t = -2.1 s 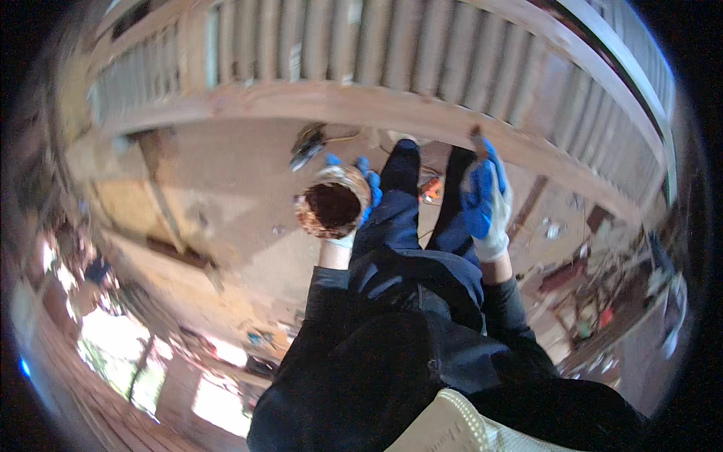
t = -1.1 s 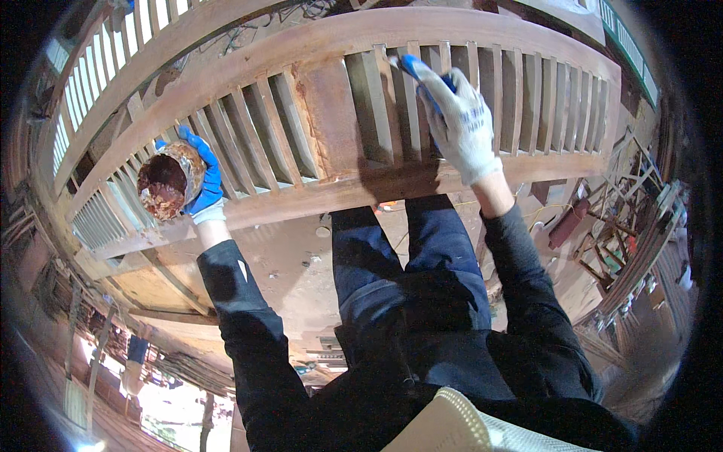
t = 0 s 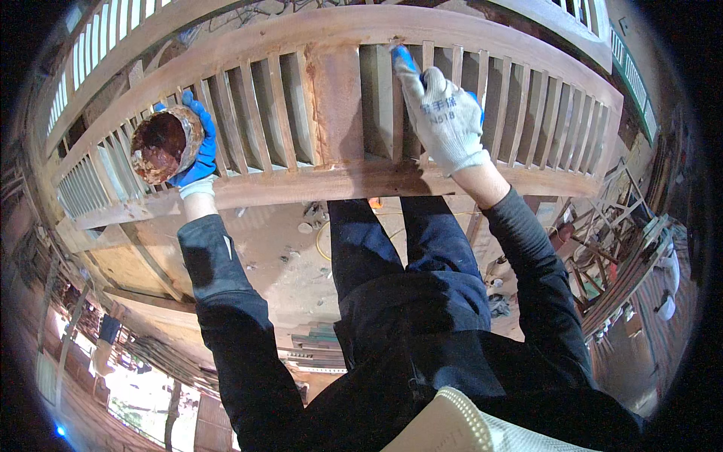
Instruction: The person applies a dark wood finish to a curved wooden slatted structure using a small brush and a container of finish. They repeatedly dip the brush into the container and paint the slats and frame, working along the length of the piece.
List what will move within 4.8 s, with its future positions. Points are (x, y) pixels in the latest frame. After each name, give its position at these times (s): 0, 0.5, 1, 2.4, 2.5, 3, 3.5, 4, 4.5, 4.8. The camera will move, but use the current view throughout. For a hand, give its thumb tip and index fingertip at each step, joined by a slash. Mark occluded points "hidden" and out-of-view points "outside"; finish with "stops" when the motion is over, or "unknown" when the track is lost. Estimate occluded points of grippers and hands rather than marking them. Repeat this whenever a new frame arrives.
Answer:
small flat brush-like applicator: (398, 45) (399, 40) (392, 50) (408, 48) (412, 32) (457, 40) (446, 8) (453, 24) (466, 47) (471, 17)
left hand: (156, 129)/(175, 97) (155, 134)/(172, 100) (151, 138)/(164, 103) (152, 133)/(160, 105) (151, 135)/(158, 107) (153, 136)/(165, 104) (154, 137)/(163, 104) stops
right hand: (420, 89)/(402, 58) (421, 85)/(403, 50) (425, 83)/(405, 53) (443, 81)/(423, 52) (443, 70)/(425, 41) (486, 62)/(458, 51) (474, 36)/(459, 15) (487, 23)/outside (499, 50)/(490, 34) (491, 24)/(482, 39)

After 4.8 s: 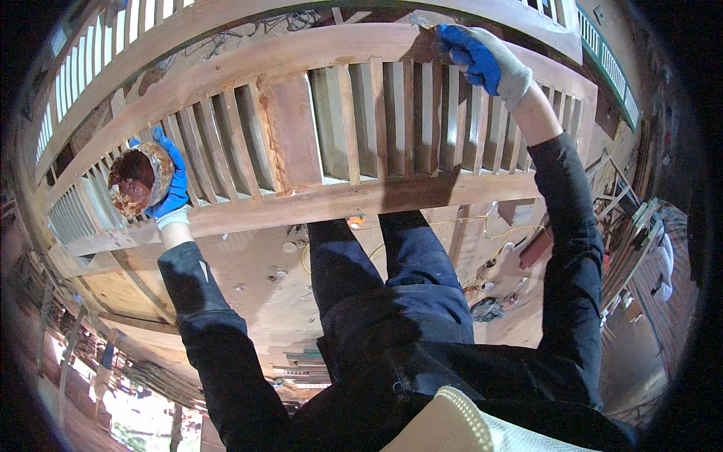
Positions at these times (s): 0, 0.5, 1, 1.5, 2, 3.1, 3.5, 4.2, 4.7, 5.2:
round crusted container of dark finish: (140, 180) (141, 176) (139, 178) (140, 179) (142, 178) (280, 349) (275, 372) (311, 317) (322, 205) (290, 194)
small flat brush-like applicator: (426, 25) (455, 7) (440, 15) (416, 14) (453, 16) (305, 428) (343, 396) (385, 355) (439, 227) (395, 58)
left hand: (131, 170)/(135, 139) (129, 169)/(134, 137) (127, 174)/(132, 140) (127, 172)/(132, 139) (128, 176)/(137, 139) (228, 405)/(183, 281) (239, 428)/(179, 310) (249, 390)/(214, 262) (262, 224)/(285, 165) (232, 212)/(263, 146)
right hand: (446, 30)/(439, 46) (469, 23)/(470, 16) (470, 23)/(476, 22) (453, 29)/(455, 26) (473, 28)/(470, 19) (366, 415)/(331, 431) (334, 387)/(318, 372) (437, 360)/(406, 326) (466, 233)/(441, 223) (423, 93)/(404, 62)

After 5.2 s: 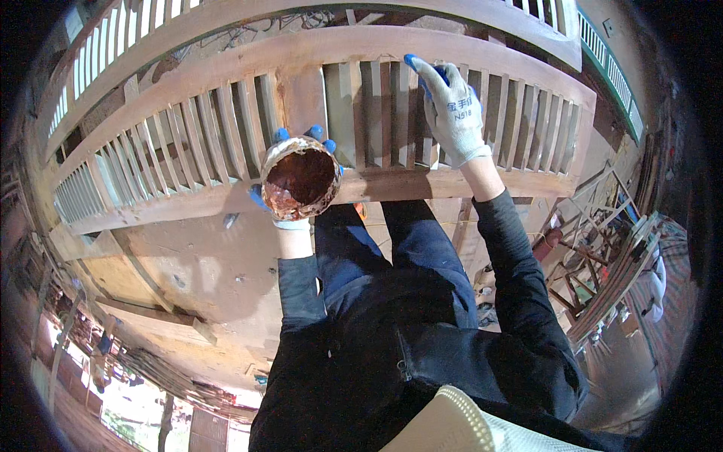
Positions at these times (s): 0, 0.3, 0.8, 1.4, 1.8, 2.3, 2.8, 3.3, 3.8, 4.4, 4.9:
small flat brush-like applicator: (403, 58) (387, 59) (392, 57) (393, 63) (408, 61) (425, 62) (416, 68) (442, 71) (453, 60) (480, 71) (468, 66)
left hand: (244, 190)/(277, 132) (241, 185)/(279, 128) (237, 189)/(282, 126) (242, 184)/(281, 126) (242, 186)/(280, 126) (239, 184)/(283, 127) (252, 167)/(274, 129) (250, 172)/(274, 129) (260, 152)/(273, 128) (253, 155)/(291, 131) (243, 170)/(284, 130)
right hand: (428, 91)/(412, 62) (411, 89)/(398, 70) (415, 85)/(401, 67) (421, 91)/(400, 67) (434, 91)/(417, 66) (446, 104)/(431, 72) (443, 103)/(422, 73) (461, 114)/(446, 85) (469, 97)/(459, 69) (491, 107)/(485, 79) (487, 108)/(478, 82)

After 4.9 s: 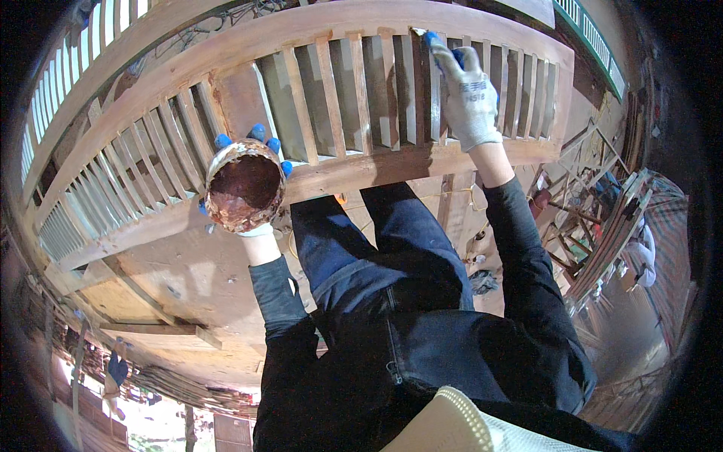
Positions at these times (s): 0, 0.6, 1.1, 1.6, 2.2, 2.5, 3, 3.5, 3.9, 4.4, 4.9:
round crusted container of dark finish: (245, 185) (237, 191) (235, 190) (235, 189) (233, 190) (234, 189) (209, 189) (203, 188) stops
small flat brush-like applicator: (419, 32) (423, 40) (442, 45) (436, 36) (461, 39) (459, 36) (464, 46) (476, 39) (478, 49) (488, 47) (496, 52)
left hand: (199, 185)/(234, 135) (201, 180)/(210, 142) (195, 195)/(210, 144) (202, 179)/(211, 141) (207, 173)/(208, 142) (205, 171)/(209, 140) (192, 169)/(204, 140) (191, 164)/(201, 135) stops
right hand: (447, 75)/(432, 48) (453, 80)/(436, 49) (463, 81)/(451, 55) (463, 78)/(446, 50) (482, 82)/(468, 54) (487, 78)/(472, 51) (495, 82)/(476, 55) (497, 79)/(482, 56) (499, 88)/(487, 68) (504, 83)/(492, 58) (510, 93)/(500, 68)

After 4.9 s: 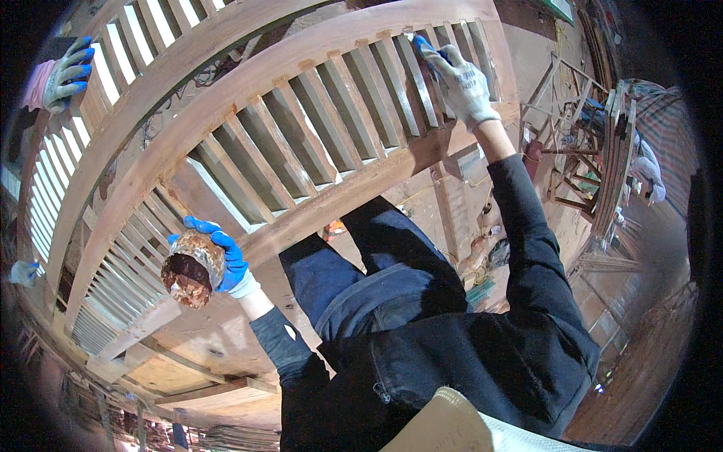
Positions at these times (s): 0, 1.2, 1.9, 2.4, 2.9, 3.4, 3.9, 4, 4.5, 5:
round crusted container of dark finish: (192, 268) (193, 266) (196, 258) (190, 238) (185, 225) (213, 232) (305, 290) (289, 300) (264, 301) (295, 262)
small flat brush-like applicator: (411, 37) (412, 27) (448, 82) (451, 168) (481, 149) (463, 174) (347, 293) (319, 300) (289, 314) (328, 315)
left hand: (177, 249)/(177, 223) (179, 251)/(171, 233) (180, 249)/(176, 224) (183, 264)/(186, 204) (164, 245)/(182, 196) (177, 249)/(201, 192) (243, 348)/(246, 213) (230, 352)/(232, 230) (214, 337)/(225, 240) (234, 299)/(255, 199)
right hand: (442, 71)/(421, 51) (444, 62)/(427, 44) (452, 114)/(452, 85) (466, 175)/(452, 176) (480, 151)/(473, 152) (473, 188)/(458, 189) (362, 307)/(351, 295) (330, 316)/(320, 302) (306, 324)/(297, 302) (365, 322)/(348, 298)

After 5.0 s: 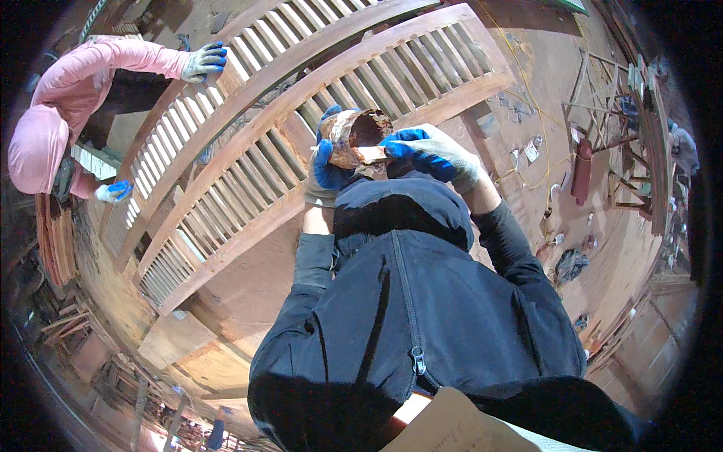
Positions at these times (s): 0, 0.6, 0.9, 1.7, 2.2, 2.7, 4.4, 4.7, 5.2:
round crusted container of dark finish: (356, 138) (265, 142) (254, 149) (250, 144) (250, 145) (250, 145) (246, 149) stops
small flat brush-like applicator: (371, 153) (450, 70) (462, 54) (430, 33) (430, 36) (435, 33) (439, 29) (446, 25) (457, 22)
left hand: (320, 143)/(337, 110) (248, 157)/(260, 121) (243, 164)/(252, 127) (245, 144)/(254, 117) (242, 148)/(253, 119) (242, 149)/(251, 119) (238, 153)/(247, 123) stops
right hand: (389, 147)/(384, 153) (464, 88)/(454, 79) (472, 62)/(465, 60) (452, 42)/(438, 32) (455, 45)/(440, 36) (459, 40)/(446, 30) (460, 35)/(447, 27) (466, 34)/(454, 26) (476, 32)/(463, 22)

